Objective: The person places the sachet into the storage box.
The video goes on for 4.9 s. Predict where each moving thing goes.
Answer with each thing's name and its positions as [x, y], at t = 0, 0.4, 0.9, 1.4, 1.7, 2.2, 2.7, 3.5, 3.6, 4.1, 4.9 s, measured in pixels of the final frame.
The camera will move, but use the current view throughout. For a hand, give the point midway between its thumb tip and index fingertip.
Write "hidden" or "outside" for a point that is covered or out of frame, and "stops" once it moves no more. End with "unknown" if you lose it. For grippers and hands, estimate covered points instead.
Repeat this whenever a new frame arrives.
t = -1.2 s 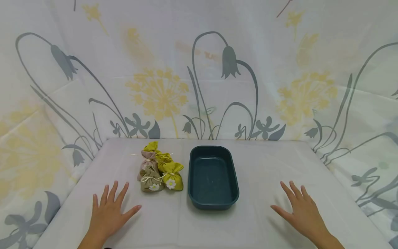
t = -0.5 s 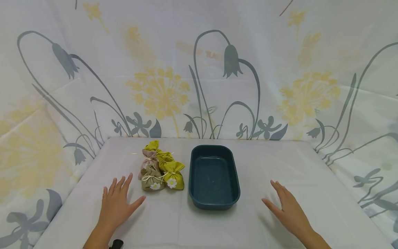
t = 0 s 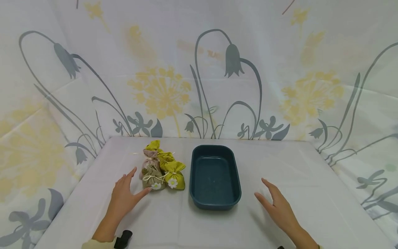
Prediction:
olive-gray drawstring sachet with white flower: [153, 181] [153, 181] [153, 181] [153, 181] [153, 181] [154, 180] [150, 177] [160, 172] [163, 171] [174, 165] [192, 158]
left hand: [146, 176] [146, 171] [150, 169] [152, 167] [152, 170] [149, 169] [145, 164] [154, 159] [156, 158] [168, 153] [186, 145]
right hand: [260, 184] [252, 181] [244, 178] [238, 179] stops

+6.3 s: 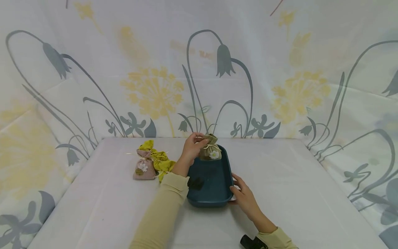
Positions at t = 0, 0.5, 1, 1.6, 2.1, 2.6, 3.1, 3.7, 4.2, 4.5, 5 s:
left hand: [208, 138] [213, 138] [213, 143] [215, 144] [215, 142] [213, 143] [216, 144] [212, 149] [205, 154] [201, 157] [192, 162]

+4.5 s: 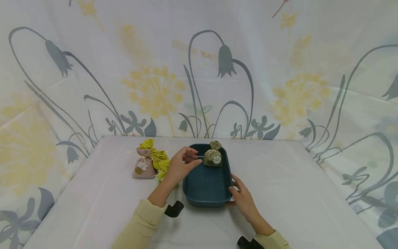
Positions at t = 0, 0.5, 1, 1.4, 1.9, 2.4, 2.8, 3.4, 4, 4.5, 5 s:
yellow drawstring sachet with white flower: [162, 170] [162, 170] [162, 170] [162, 170] [162, 170] [165, 173] [166, 174] [167, 178] [167, 169] [179, 164] [194, 155]
left hand: [201, 157] [192, 162] [173, 169] [163, 172] [163, 171] [169, 171] [170, 171] [170, 172] [167, 166] [179, 160] [194, 152]

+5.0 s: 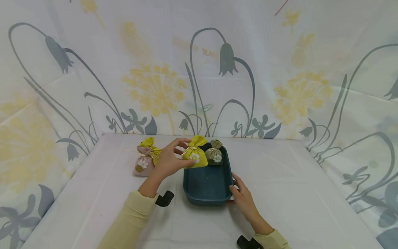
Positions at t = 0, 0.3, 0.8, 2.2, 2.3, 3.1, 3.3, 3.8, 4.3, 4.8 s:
yellow drawstring sachet with white flower: [195, 154] [203, 150] [212, 152] [217, 164] stops
left hand: [195, 151] [203, 147] [212, 148] [218, 160] [218, 160] [217, 155] [217, 155] [214, 156] [205, 159] [188, 163]

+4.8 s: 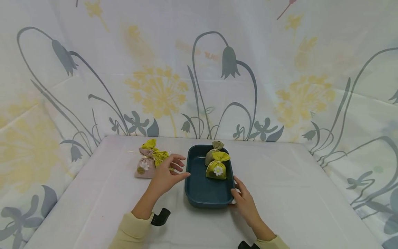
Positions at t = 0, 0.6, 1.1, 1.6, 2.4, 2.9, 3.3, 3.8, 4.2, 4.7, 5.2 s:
pink drawstring sachet: [146, 166] [146, 166] [146, 166] [146, 166] [146, 166] [146, 167] [144, 170] [144, 172] [150, 173] [159, 172] [173, 167]
left hand: [189, 166] [163, 172] [147, 168] [142, 163] [147, 162] [148, 162] [146, 166] [146, 169] [152, 170] [161, 168] [174, 164]

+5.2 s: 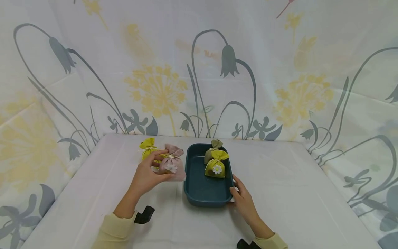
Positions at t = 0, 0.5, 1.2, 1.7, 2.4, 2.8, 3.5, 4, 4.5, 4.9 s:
pink drawstring sachet: [172, 165] [191, 160] [214, 158] [219, 167] [219, 176] [217, 177] stops
left hand: [173, 162] [192, 156] [215, 154] [221, 162] [221, 170] [217, 171] [210, 164] [185, 163] [161, 160] [162, 160]

